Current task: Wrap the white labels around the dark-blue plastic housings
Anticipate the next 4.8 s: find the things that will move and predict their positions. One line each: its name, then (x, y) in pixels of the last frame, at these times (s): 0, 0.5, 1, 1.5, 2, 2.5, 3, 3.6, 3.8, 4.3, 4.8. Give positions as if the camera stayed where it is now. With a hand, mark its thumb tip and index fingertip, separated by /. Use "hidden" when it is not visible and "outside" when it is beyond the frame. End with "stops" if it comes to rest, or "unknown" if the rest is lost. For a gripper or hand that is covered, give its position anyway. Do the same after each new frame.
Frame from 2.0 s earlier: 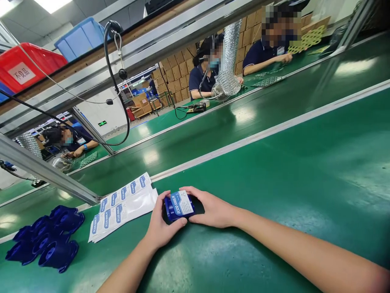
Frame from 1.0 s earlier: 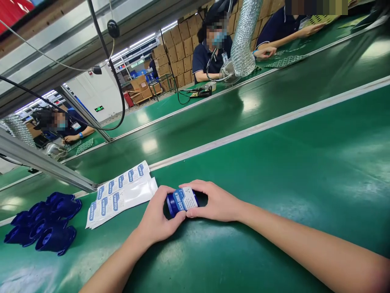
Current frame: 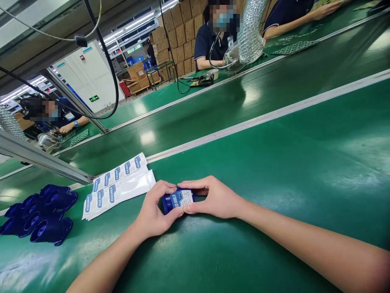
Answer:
dark-blue plastic housing: (175, 200) (176, 203) (175, 201) (181, 208) (180, 207) (180, 212) (177, 210) (183, 219) (184, 216) (176, 211) (176, 201)
white and blue label: (182, 198) (183, 201) (183, 200) (187, 212) (183, 207) (184, 213) (182, 211) (187, 222) (187, 219) (178, 213) (176, 205)
left hand: (184, 208)/(176, 194) (185, 210)/(175, 202) (186, 209)/(167, 197) (185, 199)/(172, 196) (171, 186)/(170, 191) (174, 192)/(173, 197) (167, 191)/(166, 183) (174, 197)/(169, 184) (175, 198)/(169, 184) (152, 181)/(162, 176) (157, 185)/(170, 174)
right hand: (184, 212)/(175, 185) (186, 215)/(176, 191) (186, 213)/(178, 191) (185, 204)/(187, 198) (183, 223)/(177, 198) (174, 199)/(184, 199) (179, 221)/(174, 206) (175, 209)/(183, 207) (189, 213)/(190, 199) (177, 199)/(171, 194) (184, 203)/(168, 179)

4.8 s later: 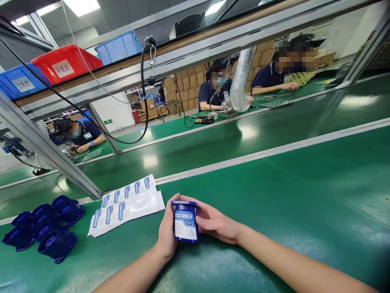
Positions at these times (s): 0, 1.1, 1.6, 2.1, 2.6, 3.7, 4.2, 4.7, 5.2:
dark-blue plastic housing: (185, 221) (190, 213) (210, 191) (207, 191) (216, 192) (211, 193) stops
white and blue label: (185, 225) (190, 220) (211, 196) (210, 194) (213, 196) stops
left hand: (169, 203)/(179, 196) (197, 238)/(169, 194) (155, 209)/(206, 224) (164, 205)/(208, 218) (165, 204)/(204, 213) (160, 228)/(193, 204) (204, 267)/(194, 211) (160, 199)/(190, 200) (160, 199)/(189, 200)
right hand: (194, 221)/(178, 199) (195, 202)/(190, 192) (204, 189)/(206, 180) (211, 181)/(208, 189) (210, 185)/(213, 180) (202, 205)/(198, 208) (201, 211)/(196, 213) (200, 209)/(192, 205) (193, 226)/(187, 218)

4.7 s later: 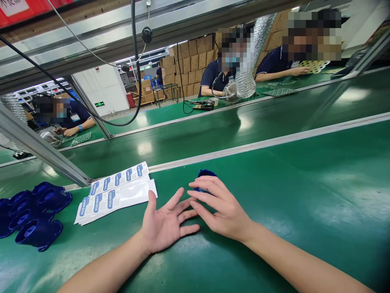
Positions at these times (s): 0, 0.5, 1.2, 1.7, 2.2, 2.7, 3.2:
left hand: (153, 188)/(185, 190) (153, 188)/(184, 190) (160, 213)/(187, 199) (164, 215)/(191, 200) (168, 221)/(192, 205) (169, 223)/(193, 206) (170, 222)/(194, 201)
right hand: (195, 200)/(188, 196) (186, 217)/(181, 208) (187, 214)/(188, 217) (189, 216)/(192, 220) (193, 217)/(197, 224) (194, 220)/(196, 225) (194, 221)/(198, 225)

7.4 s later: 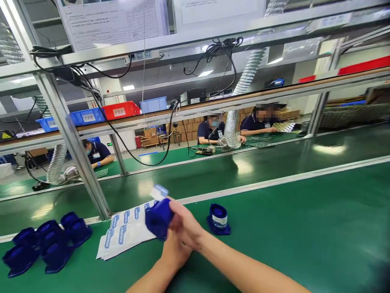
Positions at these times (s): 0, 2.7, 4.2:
dark-blue plastic housing: (160, 218) (210, 250) (195, 243)
white and blue label: (159, 193) (204, 201) (205, 209)
right hand: (166, 205)/(160, 199) (203, 246)/(209, 210) (211, 253)/(210, 214)

